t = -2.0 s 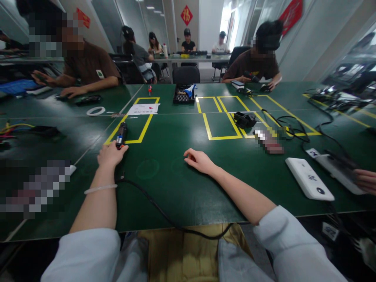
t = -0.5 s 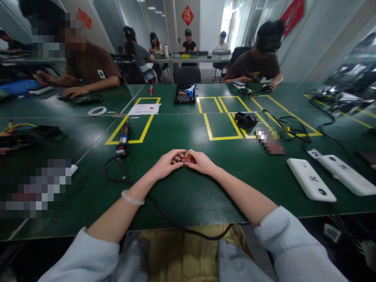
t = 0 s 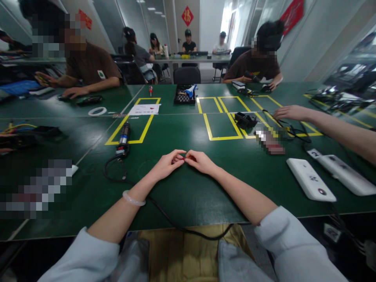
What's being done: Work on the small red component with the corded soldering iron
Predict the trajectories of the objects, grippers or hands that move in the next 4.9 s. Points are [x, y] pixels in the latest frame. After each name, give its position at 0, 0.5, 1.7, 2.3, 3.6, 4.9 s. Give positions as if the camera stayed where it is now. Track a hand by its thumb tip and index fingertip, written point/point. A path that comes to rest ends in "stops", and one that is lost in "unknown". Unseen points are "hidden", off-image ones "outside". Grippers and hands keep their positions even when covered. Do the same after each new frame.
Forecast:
black and blue corded soldering iron: [124, 139] [124, 139] [126, 137] [166, 140] [190, 146] [142, 135]
left hand: [184, 161]/[187, 153] [184, 160]/[185, 159] [135, 151]/[123, 147] [165, 156]/[160, 142] [184, 167]/[184, 149] [142, 147]/[134, 140]

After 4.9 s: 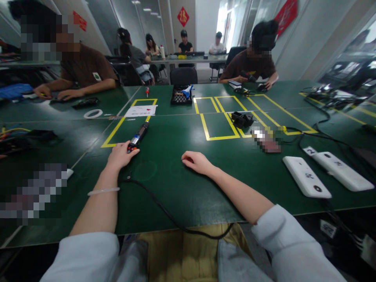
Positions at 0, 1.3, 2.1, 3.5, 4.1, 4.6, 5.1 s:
black and blue corded soldering iron: [138, 137] [115, 141] [115, 141] [117, 139] [158, 140] [185, 148] [187, 148]
left hand: [139, 149]/[131, 142] [179, 163]/[181, 159] [182, 165]/[182, 160] [127, 153]/[115, 147] [158, 157]/[154, 145] [178, 168]/[181, 152] [181, 168]/[182, 153]

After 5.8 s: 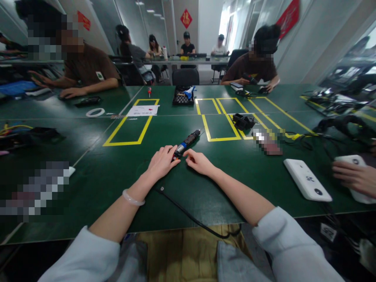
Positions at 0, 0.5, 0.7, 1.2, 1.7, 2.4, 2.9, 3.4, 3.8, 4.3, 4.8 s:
black and blue corded soldering iron: [186, 143] [140, 133] [121, 134] [114, 136] [112, 140] [112, 140] [112, 140] [112, 140] [113, 138] [114, 138] hidden
small red component: hidden hidden hidden hidden [170, 152] [181, 161] stops
left hand: [179, 160]/[177, 147] [141, 147]/[132, 142] [125, 147]/[114, 144] [120, 150]/[112, 149] [170, 155]/[172, 152] [181, 164]/[182, 158] [182, 164]/[183, 160] [166, 151]/[166, 147] [125, 150]/[111, 146] [122, 152]/[109, 149] unknown

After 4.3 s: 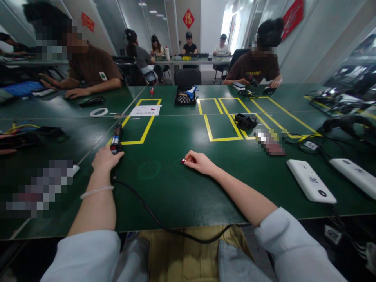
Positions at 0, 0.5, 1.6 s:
black and blue corded soldering iron: [116, 138] hidden [189, 148]

